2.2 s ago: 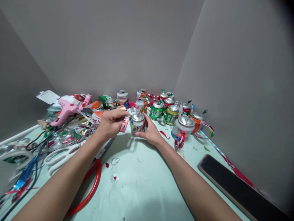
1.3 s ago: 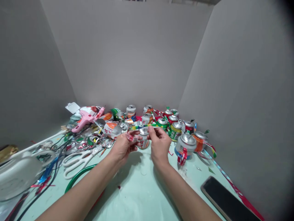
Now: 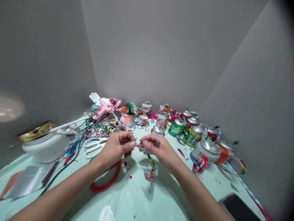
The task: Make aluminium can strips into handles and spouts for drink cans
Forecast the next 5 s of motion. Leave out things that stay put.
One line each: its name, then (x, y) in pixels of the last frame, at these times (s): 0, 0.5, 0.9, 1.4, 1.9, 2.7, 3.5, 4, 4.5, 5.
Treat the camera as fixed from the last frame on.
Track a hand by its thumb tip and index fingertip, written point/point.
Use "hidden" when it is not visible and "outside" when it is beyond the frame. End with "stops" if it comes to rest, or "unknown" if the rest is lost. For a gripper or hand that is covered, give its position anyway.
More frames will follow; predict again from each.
multicoloured aluminium strip: (151, 163) (143, 146) (149, 146) (144, 143) (147, 138) (148, 141) stops
left hand: (138, 144)/(134, 146) (134, 134)/(129, 137) (140, 144)/(138, 135) (148, 138)/(151, 136) (156, 135)/(153, 132) (152, 135)/(153, 135) (150, 137)/(154, 136) (148, 135)/(154, 136) stops
right hand: (141, 143)/(140, 143) (148, 143)/(143, 142) (149, 144)/(151, 148) (163, 131)/(162, 133) (151, 140)/(163, 128) (151, 141)/(156, 129) (151, 139)/(155, 131) (151, 139)/(155, 132) (150, 145)/(156, 131) (149, 147)/(156, 130)

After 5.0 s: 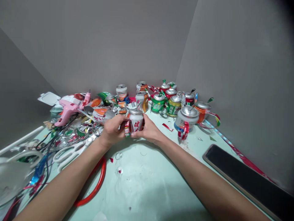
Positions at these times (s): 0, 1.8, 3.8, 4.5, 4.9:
small white and orange drink can: (136, 122) (142, 118) (138, 118) stops
multicoloured aluminium strip: (127, 128) (122, 124) (124, 119) (114, 133) (113, 134)
large red and green scissors: (95, 175) (95, 175) hidden (97, 171) (99, 170)
left hand: (125, 124)/(130, 122) (123, 115)/(121, 114) unknown
right hand: (130, 135)/(136, 114) (142, 126)/(151, 107) (124, 125)/(127, 128) (116, 138)/(117, 144) (115, 140)/(118, 145)

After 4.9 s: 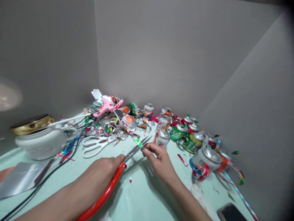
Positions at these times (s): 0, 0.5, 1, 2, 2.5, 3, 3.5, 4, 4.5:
multicoloured aluminium strip: (138, 142) (115, 153) (115, 153) (130, 147) (140, 151) (141, 152) (142, 149) (145, 151) (143, 153)
large red and green scissors: (119, 168) (116, 167) (125, 184) (123, 186) stops
short green aluminium offcut: hidden (154, 146) (129, 143) hidden hidden hidden hidden hidden hidden
left hand: (115, 173)/(123, 170) (118, 167)/(115, 171) (123, 193)/(125, 188) (124, 147)/(123, 142) (139, 144)/(137, 144) (138, 142)/(132, 144) (138, 147)/(133, 149) (142, 155)/(135, 157) (138, 150)/(136, 157)
right hand: (144, 149)/(144, 154) (152, 144)/(152, 142) (132, 146)/(131, 135) (136, 153)/(135, 153) (139, 160)/(142, 155) (149, 160)/(148, 163) (150, 153)/(149, 154) (152, 140)/(155, 148) (153, 143)/(154, 146)

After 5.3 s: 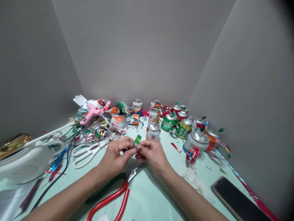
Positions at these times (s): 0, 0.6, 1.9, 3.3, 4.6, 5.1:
multicoloured aluminium strip: (137, 142) (137, 142) (137, 150) (133, 147) (133, 158) (131, 157)
left hand: (137, 149)/(137, 156) (140, 146)/(134, 156) (144, 148)/(133, 158) (137, 144)/(133, 151) (141, 151)/(132, 161) (138, 149)/(131, 157)
right hand: (135, 146)/(136, 148) (149, 139)/(144, 134) (143, 143)/(137, 142) (146, 138)/(153, 128) (144, 147)/(142, 153) (143, 148)/(139, 146)

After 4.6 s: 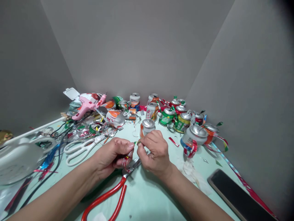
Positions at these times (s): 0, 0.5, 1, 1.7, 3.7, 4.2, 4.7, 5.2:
small white and orange drink can: (148, 128) (148, 128) (148, 128) (148, 128) (150, 128) (151, 128) (151, 128) (154, 126)
pink hot glue gun: (85, 107) (85, 107) (85, 107) (85, 107) (87, 101) (83, 90) (93, 95) (122, 110)
cut-open orange and white can section: (115, 118) (115, 118) (115, 118) (115, 118) (115, 118) (116, 119) (120, 124) (126, 134)
left hand: (138, 148)/(128, 158) (135, 145)/(127, 154) (136, 148)/(126, 156) (136, 147)/(126, 154) (91, 109)/(84, 106) (88, 103)/(83, 96) unknown
right hand: (141, 143)/(139, 149) (140, 144)/(136, 142) (140, 143)/(136, 146) (140, 141)/(134, 142) (146, 133)/(151, 123) (145, 132)/(154, 123) (146, 134)/(153, 124) (150, 130)/(153, 124)

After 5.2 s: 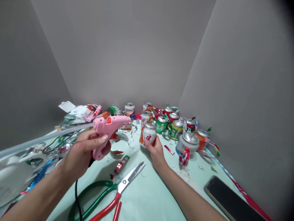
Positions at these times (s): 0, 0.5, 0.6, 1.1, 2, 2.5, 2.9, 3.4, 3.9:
pink hot glue gun: (108, 129) (125, 141) (123, 140) (123, 140) (123, 140) (122, 140) (122, 140) (122, 140) (109, 130)
left hand: (111, 136)/(111, 140) (124, 149)/(129, 152) (124, 148)/(128, 151) (124, 147)/(125, 150) (125, 148)/(126, 148) (124, 148)/(125, 149) (124, 149)/(124, 150) (124, 148)/(123, 149) (107, 137)/(106, 126)

